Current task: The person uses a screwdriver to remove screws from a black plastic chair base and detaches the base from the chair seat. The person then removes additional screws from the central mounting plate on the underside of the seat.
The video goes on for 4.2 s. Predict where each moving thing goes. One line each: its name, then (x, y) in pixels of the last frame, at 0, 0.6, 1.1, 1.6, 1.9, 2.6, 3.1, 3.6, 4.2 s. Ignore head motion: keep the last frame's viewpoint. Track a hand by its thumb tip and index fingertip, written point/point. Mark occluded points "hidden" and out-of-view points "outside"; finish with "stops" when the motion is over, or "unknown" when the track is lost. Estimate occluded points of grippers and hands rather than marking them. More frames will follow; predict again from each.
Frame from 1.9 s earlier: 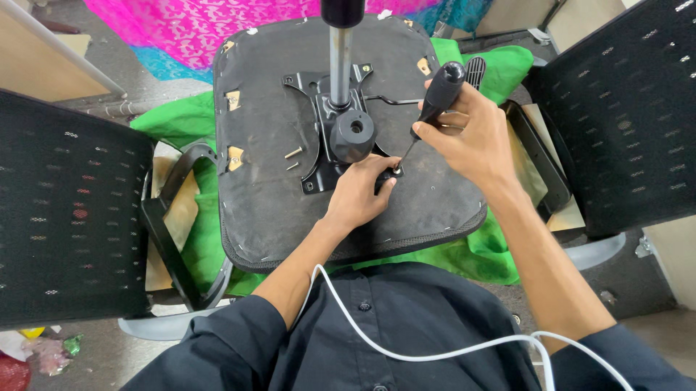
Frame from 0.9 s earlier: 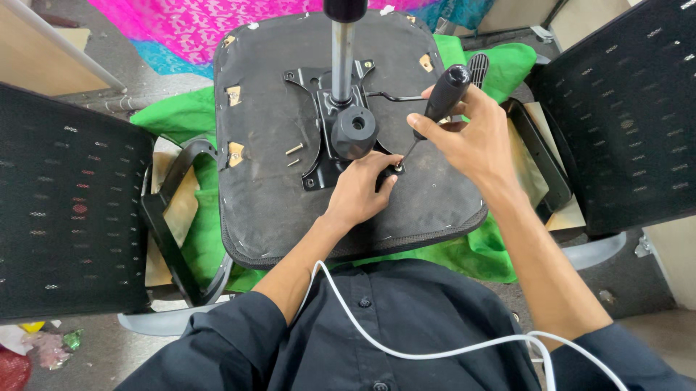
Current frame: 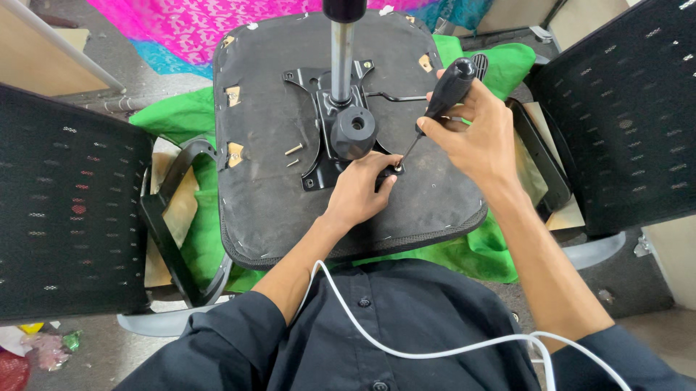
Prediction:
black-handled screwdriver: (445, 99) (429, 107) (432, 104) (438, 100) (437, 101) (439, 104) (438, 106) (448, 103) (453, 105)
right hand: (422, 122)/(440, 76) (414, 133)/(420, 103) (410, 129)/(420, 100) (416, 121)/(428, 86) (420, 125)/(432, 95) (423, 123)/(432, 80) (411, 122)/(427, 89) (432, 119)/(438, 78) (433, 119)/(445, 71)

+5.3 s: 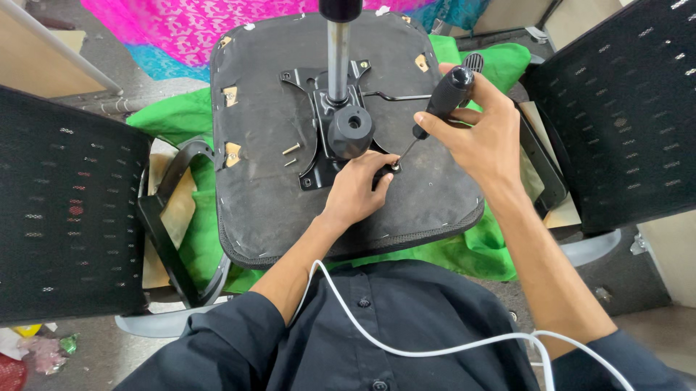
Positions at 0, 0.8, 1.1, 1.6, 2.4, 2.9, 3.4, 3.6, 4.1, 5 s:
left hand: (390, 177)/(394, 156) (390, 176)/(394, 155) (390, 177)/(394, 156) (390, 177)/(395, 156) (389, 178)/(394, 158) (390, 177)/(396, 157) (388, 177)/(391, 139) (386, 176)/(391, 148) (389, 174)/(389, 159) (390, 175)/(392, 163)
right hand: (421, 119)/(444, 70) (428, 119)/(437, 71) (416, 115)/(435, 82) (416, 112)/(434, 75) (421, 112)/(444, 78) (421, 115)/(439, 81) (431, 121)/(440, 79) (418, 118)/(435, 94) (425, 118)/(438, 86) (423, 125)/(435, 88)

